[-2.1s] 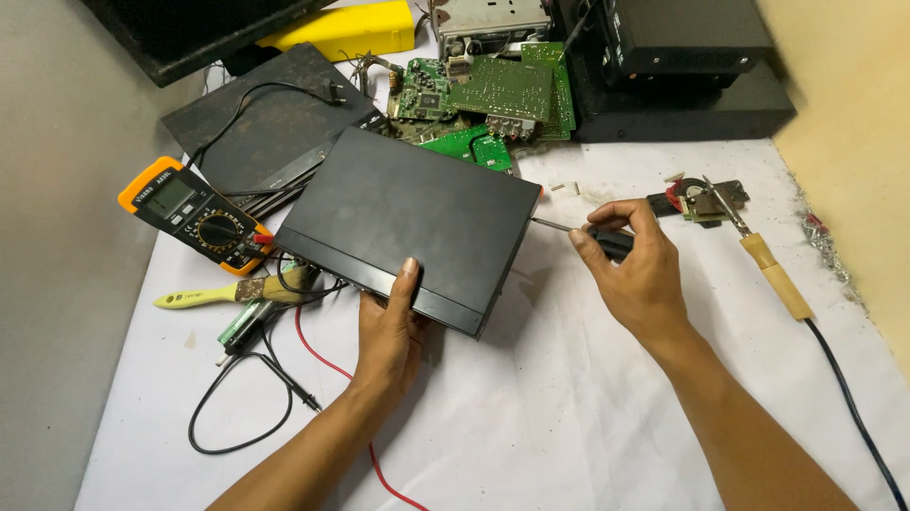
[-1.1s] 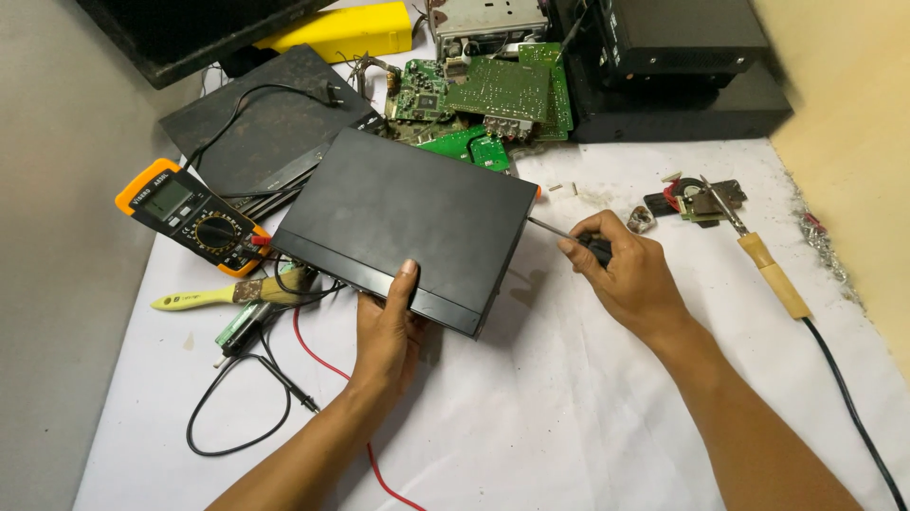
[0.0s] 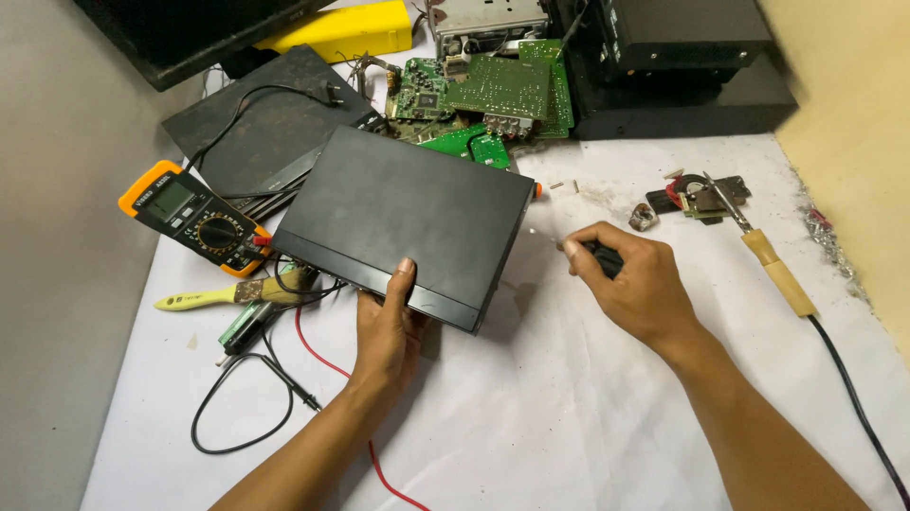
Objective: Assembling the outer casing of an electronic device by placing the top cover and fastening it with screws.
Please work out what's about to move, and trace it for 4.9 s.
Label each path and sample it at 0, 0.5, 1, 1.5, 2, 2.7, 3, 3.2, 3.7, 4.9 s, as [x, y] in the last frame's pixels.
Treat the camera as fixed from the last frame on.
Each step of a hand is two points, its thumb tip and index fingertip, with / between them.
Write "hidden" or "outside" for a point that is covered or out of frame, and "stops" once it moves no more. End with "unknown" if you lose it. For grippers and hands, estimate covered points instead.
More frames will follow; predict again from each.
stubby black-handled screwdriver: [597, 254] [562, 294] [561, 294] [560, 295] [558, 295] [562, 303] [555, 303] [556, 304] [554, 305] [557, 292]
right hand: [571, 248]/[565, 252] [542, 290]/[536, 289] [539, 291]/[534, 291] [537, 291]/[533, 290] [540, 303]/[539, 278] [552, 304]/[551, 289] [551, 285]/[543, 287] [542, 326]/[551, 293] [540, 315]/[551, 291] [541, 292]/[548, 281]

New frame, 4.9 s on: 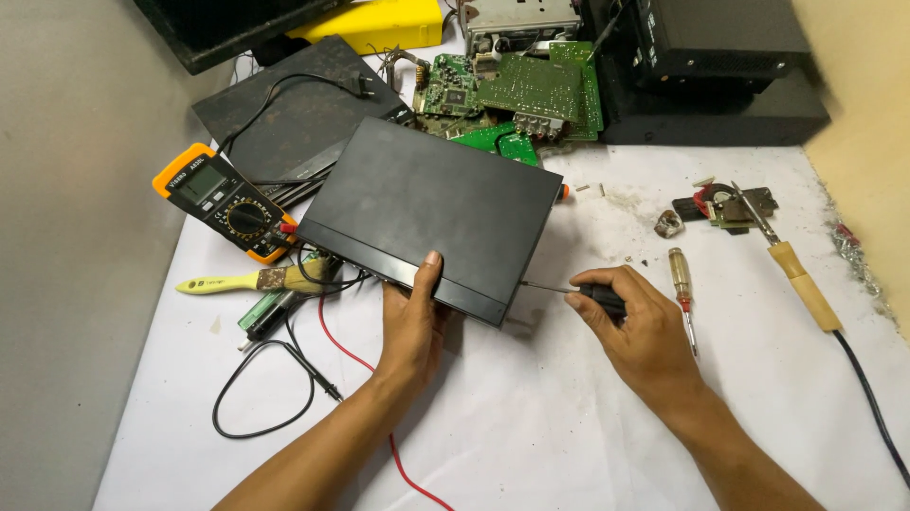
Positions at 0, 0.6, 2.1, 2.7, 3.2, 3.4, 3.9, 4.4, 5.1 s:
black Matrix set-top box with cord: [431, 219] [429, 217] [430, 218] [432, 219] [440, 216] [472, 224] [577, 185] [601, 161] [733, 135]
stubby black-handled screwdriver: [587, 294] [587, 296] [583, 304] [571, 311] [603, 294] [584, 287] stops
left hand: [444, 246]/[417, 246] [441, 246]/[414, 246] [443, 248]/[417, 247] [443, 249]/[416, 247] [448, 260]/[421, 243] [469, 283]/[439, 252] [403, 232]/[371, 219] [470, 276]/[474, 254] [426, 280]/[420, 273]
right hand: [570, 293]/[576, 283] [569, 296]/[577, 298] [563, 288]/[553, 294] [547, 310]/[532, 296] [577, 287]/[586, 265] [570, 290]/[556, 253] [685, 228]/[649, 227] [702, 227]/[653, 219] [739, 240]/[773, 216]

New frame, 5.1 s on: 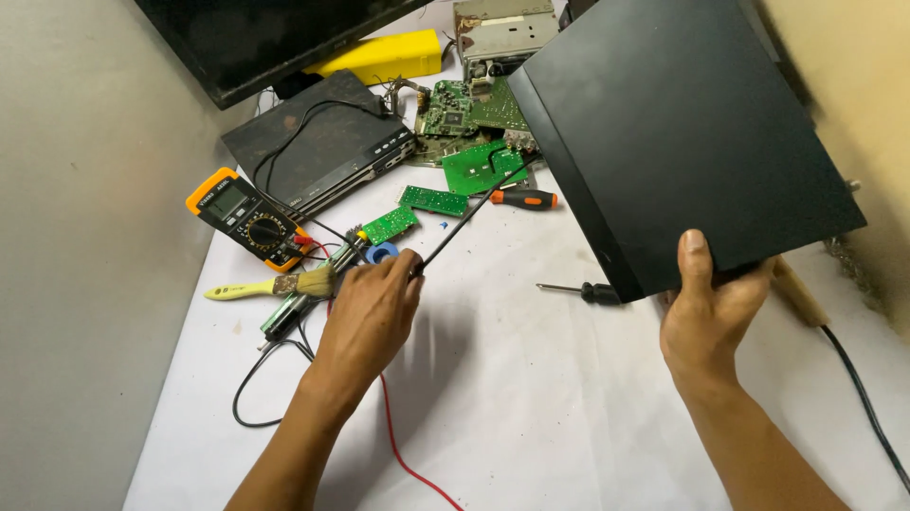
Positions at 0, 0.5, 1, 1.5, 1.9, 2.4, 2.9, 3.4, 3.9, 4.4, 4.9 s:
black Matrix set-top box with cord: [682, 142] [626, 170] [573, 245] [557, 245] [693, 128] [708, 125] [703, 133] [521, 268] [536, 225] [529, 209] [525, 214]
left hand: [419, 282]/[413, 276] [466, 198]/[482, 199] [522, 75]/[511, 91] [527, 142]/[532, 140] [501, 144]/[499, 143] [514, 219]/[536, 167] [409, 247]/[430, 248] [506, 73]/[505, 81] [487, 207]/[498, 184] [490, 282]/[500, 214] [506, 260]/[499, 215]
right hand: [694, 236]/[726, 213] [645, 242]/[693, 213] [688, 246]/[650, 231] [685, 248]/[643, 230] [772, 208]/[735, 179] [785, 206]/[750, 167] [742, 221]/[750, 198] [620, 248]/[603, 246] [647, 235]/[614, 238] [638, 221]/[617, 236] [615, 235]/[596, 234]

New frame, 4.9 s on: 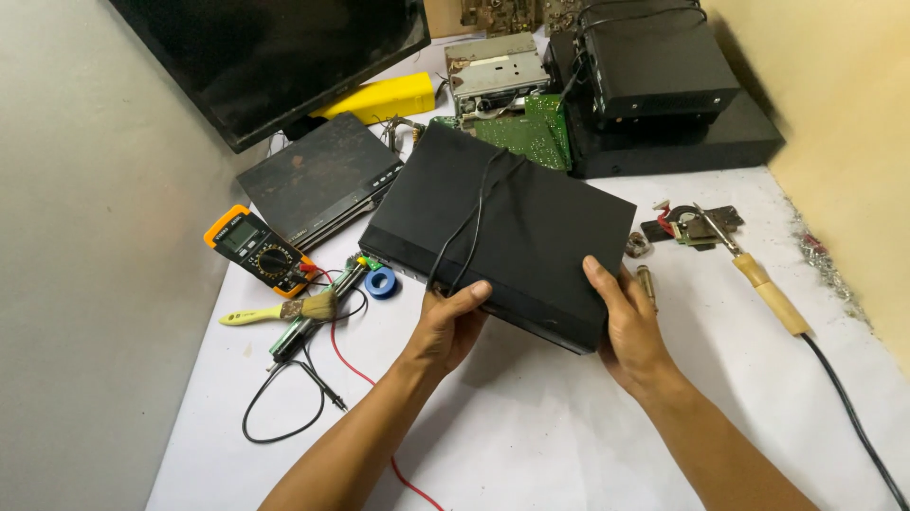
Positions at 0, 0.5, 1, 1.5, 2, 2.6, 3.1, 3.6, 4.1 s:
black Matrix set-top box with cord: [498, 234] [416, 177] [341, 142] [333, 147] [336, 152] [330, 152] stops
left hand: [490, 277]/[485, 237] [411, 194]/[419, 186] [342, 140]/[336, 140] [325, 138]/[328, 158] [322, 165]/[340, 208] [390, 198]/[381, 148] [387, 168]/[376, 137] [405, 184]/[397, 145] [463, 336]/[466, 319]
right hand: [586, 251]/[572, 250] [543, 305]/[547, 262] [519, 336]/[508, 303] [514, 354]/[500, 336] [516, 362]/[504, 341] [517, 362]/[506, 345] [519, 361]/[507, 345] [522, 361]/[510, 348] [618, 268]/[616, 234]

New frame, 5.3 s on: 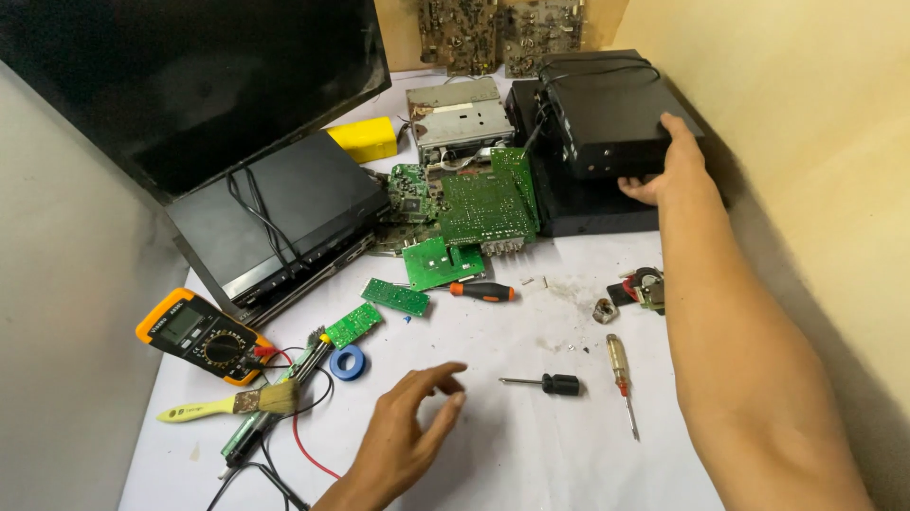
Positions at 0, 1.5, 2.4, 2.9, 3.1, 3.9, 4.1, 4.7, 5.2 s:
stack of two black set-top boxes: [619, 114] [720, 75] [742, 57] [788, 44] [783, 41] [632, 124] [625, 139] [611, 142] [611, 142]
large scuffed black DVD player: [597, 196] [621, 157] [628, 135] [596, 106] [546, 93] [382, 164] [373, 199] [393, 235] [433, 346]
left hand: [460, 399]/[467, 370] [566, 175]/[550, 223] [585, 159]/[579, 172] [528, 126]/[518, 144] [472, 123]/[462, 142] [206, 325]/[213, 345] [197, 357]/[186, 297] [250, 382]/[241, 354] [306, 501]/[304, 454]
right hand: [664, 114]/[651, 150] [791, 67]/[751, 94] [824, 57]/[778, 82] [889, 27]/[846, 42] [891, 18]/[844, 32] [699, 99]/[683, 115] [686, 112]/[675, 134] [653, 110]/[669, 107] [546, 380]/[534, 329]

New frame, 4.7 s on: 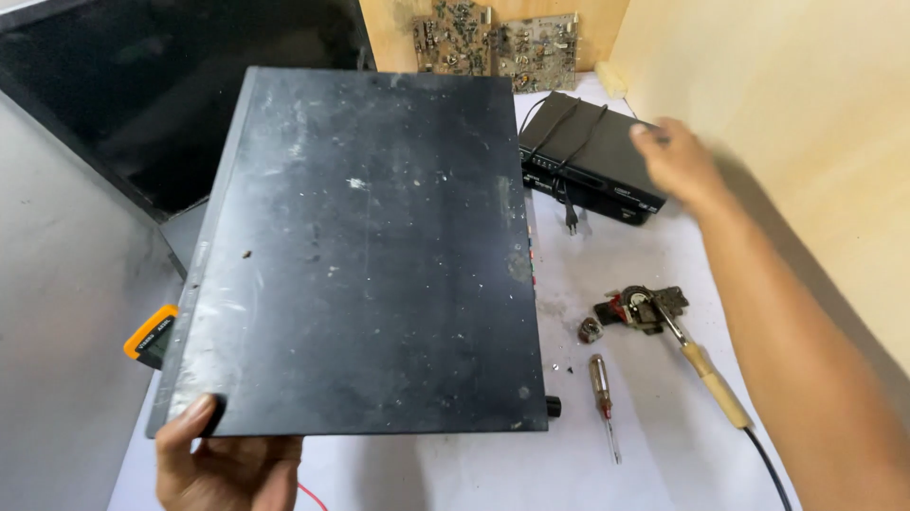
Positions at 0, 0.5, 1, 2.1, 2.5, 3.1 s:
large scuffed black DVD player: [363, 255] [407, 365] [437, 326] [480, 268] [463, 280] [451, 286]
left hand: [213, 400]/[209, 371] outside/[279, 468] [301, 462]/[351, 438] [364, 355]/[370, 348] [367, 356]/[370, 356] [369, 360]/[376, 359]
right hand: [637, 128]/[656, 123] [516, 401]/[509, 348] [535, 342]/[519, 326] [592, 297]/[583, 271] [532, 296]/[548, 292] [395, 280]/[387, 270]

